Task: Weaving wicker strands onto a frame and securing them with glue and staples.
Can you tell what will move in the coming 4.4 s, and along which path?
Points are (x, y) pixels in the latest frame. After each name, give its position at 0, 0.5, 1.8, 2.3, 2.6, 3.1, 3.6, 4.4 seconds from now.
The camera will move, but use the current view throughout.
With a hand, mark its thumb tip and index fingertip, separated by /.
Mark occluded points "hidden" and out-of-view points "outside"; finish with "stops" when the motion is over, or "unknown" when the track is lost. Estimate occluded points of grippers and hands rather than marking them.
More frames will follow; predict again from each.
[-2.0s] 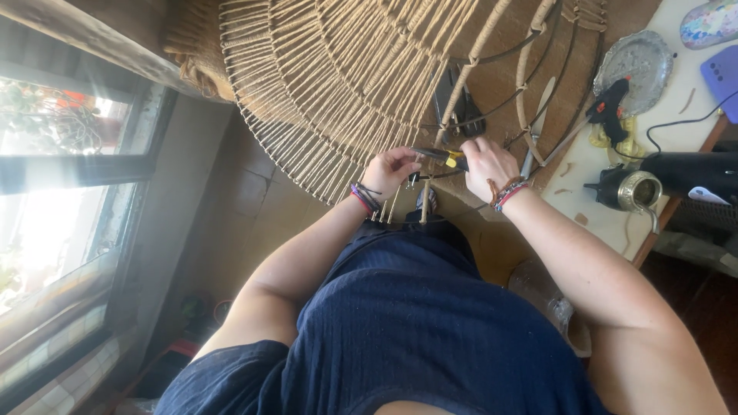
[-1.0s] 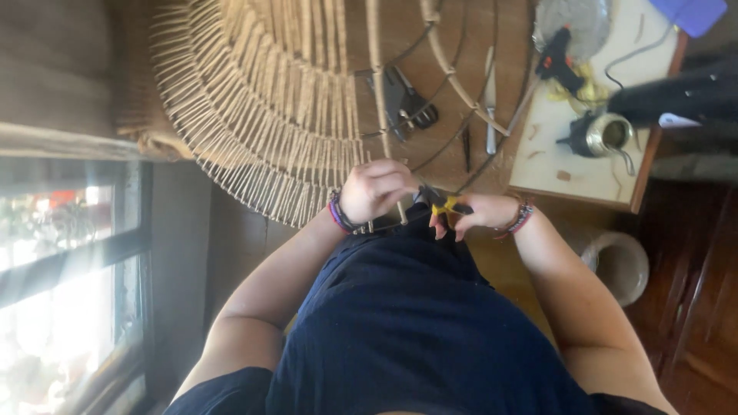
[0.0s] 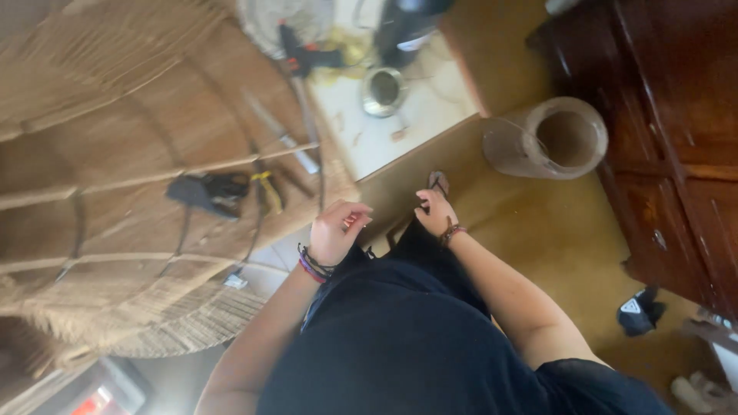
long tan wicker strand: hidden (476, 172) (442, 210) (424, 224) (393, 225) (353, 231) (370, 224) (377, 222)
left hand: (370, 219)/(371, 213) (465, 208)/(469, 205) (386, 233)/(383, 239) (400, 266)/(404, 269) (353, 298)/(348, 288) (301, 327)/(290, 331) (327, 338)/(311, 333) (335, 328)/(329, 321)
right hand: (416, 211)/(417, 194) (473, 210)/(482, 200) (518, 203)/(515, 200) (450, 266)/(449, 257) (431, 277)/(428, 269) (421, 298)/(422, 288) (447, 314)/(438, 306) (442, 337)/(434, 330)

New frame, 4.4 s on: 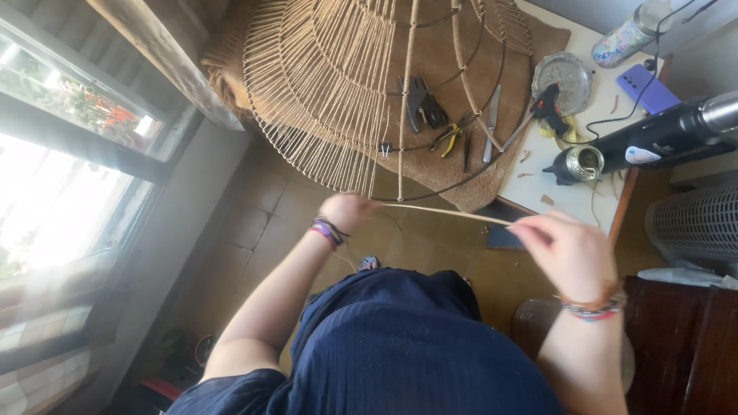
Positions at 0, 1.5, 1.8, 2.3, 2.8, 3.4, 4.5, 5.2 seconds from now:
black-handled scissors: (431, 110) (431, 110) (431, 110) (431, 110) (431, 110) (431, 110) (409, 98) (474, 162)
long tan wicker strand: (444, 211) (446, 212) (445, 227) (434, 218) (445, 192) (430, 225) (390, 174) (425, 188)
left hand: (384, 212)/(371, 212) (372, 223)/(369, 217) (387, 226)/(387, 222) (366, 220)/(358, 225) (406, 223)/(397, 220) (356, 212)/(357, 196) (364, 138)/(371, 150) (399, 154)/(406, 161)
right hand: (516, 233)/(516, 225) (513, 234)/(515, 229) (495, 235)/(496, 232) (499, 228)/(504, 230) (485, 222)/(490, 224) (472, 217)/(477, 218) (417, 116)/(420, 108) (478, 200)/(468, 183)

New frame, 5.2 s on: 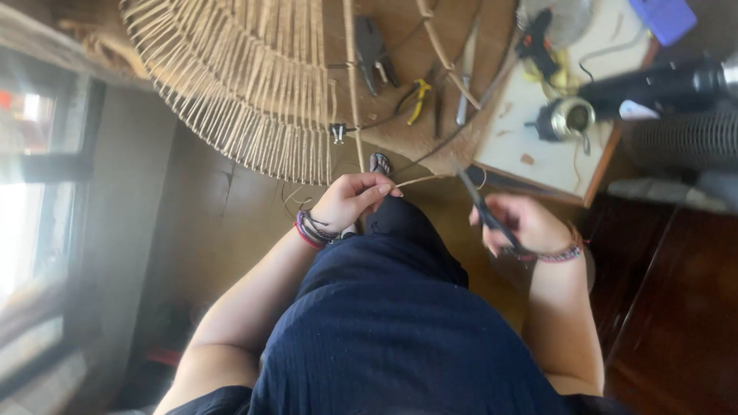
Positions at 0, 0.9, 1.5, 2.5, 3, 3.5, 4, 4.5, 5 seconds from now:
yellow-handled pliers: (421, 90) (421, 90) (421, 90) (421, 90) (421, 90) (421, 90) (421, 90) (446, 122) (462, 177)
black-handled scissors: (484, 210) (621, 316) (707, 318) (509, 170) (467, 104) (481, 113) stops
long tan wicker strand: (413, 181) (566, 286) (658, 291) (499, 179) (419, 169) (385, 161) (388, 159) (394, 155) (393, 155)
left hand: (386, 190)/(395, 196) (542, 277)/(547, 284) (644, 286)/(643, 287) (498, 195)/(506, 195) (418, 186)/(428, 188) (382, 173)/(391, 179) (382, 169)/(393, 176) (389, 164)/(398, 173) (386, 157)/(398, 165)
right hand: (487, 239)/(473, 215) (541, 323)/(545, 294) (613, 317)/(615, 300) (489, 189)/(491, 169) (462, 123)/(472, 111) (427, 143)/(461, 118) (423, 135)/(460, 107) (426, 149)/(437, 123) (457, 197)/(473, 171)

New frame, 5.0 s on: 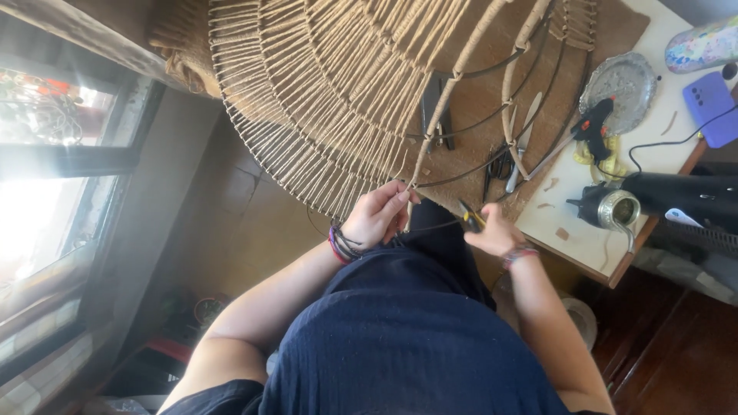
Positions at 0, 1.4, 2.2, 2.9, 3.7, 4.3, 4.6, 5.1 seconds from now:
yellow-handled pliers: (472, 217) (453, 232) (446, 213) (446, 211) (463, 208) (492, 168) (479, 159) (479, 159)
long tan wicker strand: (409, 190) (430, 238) (418, 219) (423, 219) (436, 211) (444, 211) (427, 241) (370, 218)
left hand: (402, 191)/(413, 201) (426, 245)/(432, 252) (418, 228)/(423, 230) (420, 225)/(425, 226) (432, 221)/(440, 217) (425, 223)/(451, 220) (436, 231)/(450, 216) (410, 174)/(414, 175)
right hand: (463, 235)/(483, 211) (474, 218)/(455, 209) (465, 214)/(453, 198) (466, 207)/(453, 195) (472, 212)/(463, 199) (479, 186)/(500, 180) (550, 156)/(569, 144) (517, 167)/(514, 163)

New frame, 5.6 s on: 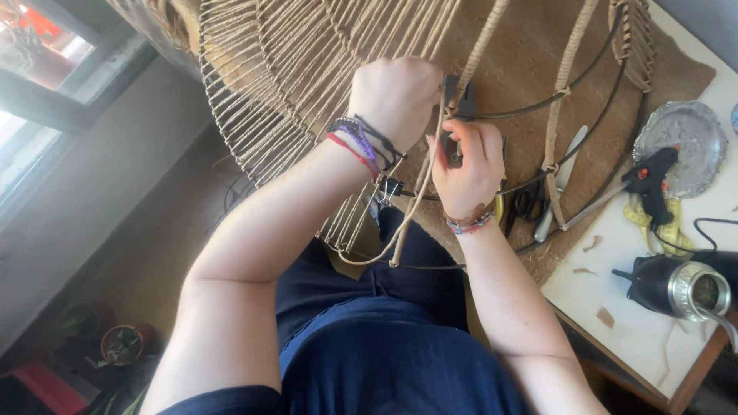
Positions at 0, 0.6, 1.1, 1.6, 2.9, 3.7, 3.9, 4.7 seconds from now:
black and orange glue gun: (652, 178) (652, 178) (652, 178) (652, 178) (709, 157) (570, 243) (564, 239) (558, 233)
long tan wicker strand: (434, 150) (443, 145) (446, 147) (453, 160) (455, 168) (472, 179) stops
left hand: (426, 89)/(415, 95) (432, 89)/(423, 93) (440, 97)/(425, 99) (432, 197)/(443, 182) (458, 177)/(461, 171) (476, 190)/(477, 175) (474, 186)/(474, 172) (470, 186)/(473, 172)
right hand: (437, 142)/(445, 122) (445, 129)/(445, 114) (455, 124)/(455, 123) (459, 182)/(459, 192) (697, 164)/(718, 188) (564, 266)/(587, 238) (559, 256)/(586, 239) (550, 248)/(576, 234)

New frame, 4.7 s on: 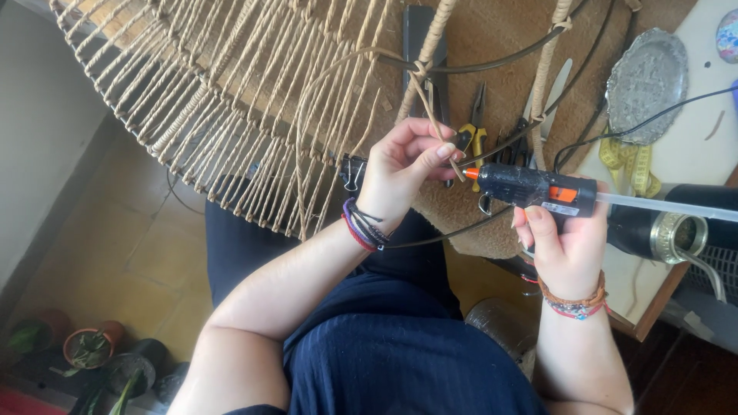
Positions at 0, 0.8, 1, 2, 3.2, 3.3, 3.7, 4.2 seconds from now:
black and orange glue gun: (536, 190) (536, 190) (535, 191) (532, 194) (529, 204) (534, 204) (582, 187) (623, 120)
long tan wicker strand: (442, 141) (442, 142) (442, 142) (443, 141) (445, 138) (445, 137) (437, 139) (418, 136)
left hand: (445, 150)/(446, 132) (446, 152)/(446, 134) (447, 151)/(447, 134) (448, 150)/(447, 132) (450, 150)/(448, 131) (450, 149)/(449, 130) (441, 147)/(442, 130) (419, 147)/(422, 130)
right hand: (532, 210)/(559, 193) (531, 211)/(556, 193) (531, 209)/(556, 191) (525, 212)/(561, 188) (520, 219)/(566, 194) (522, 220)/(567, 196) (562, 195)/(608, 186) (611, 146)/(662, 102)

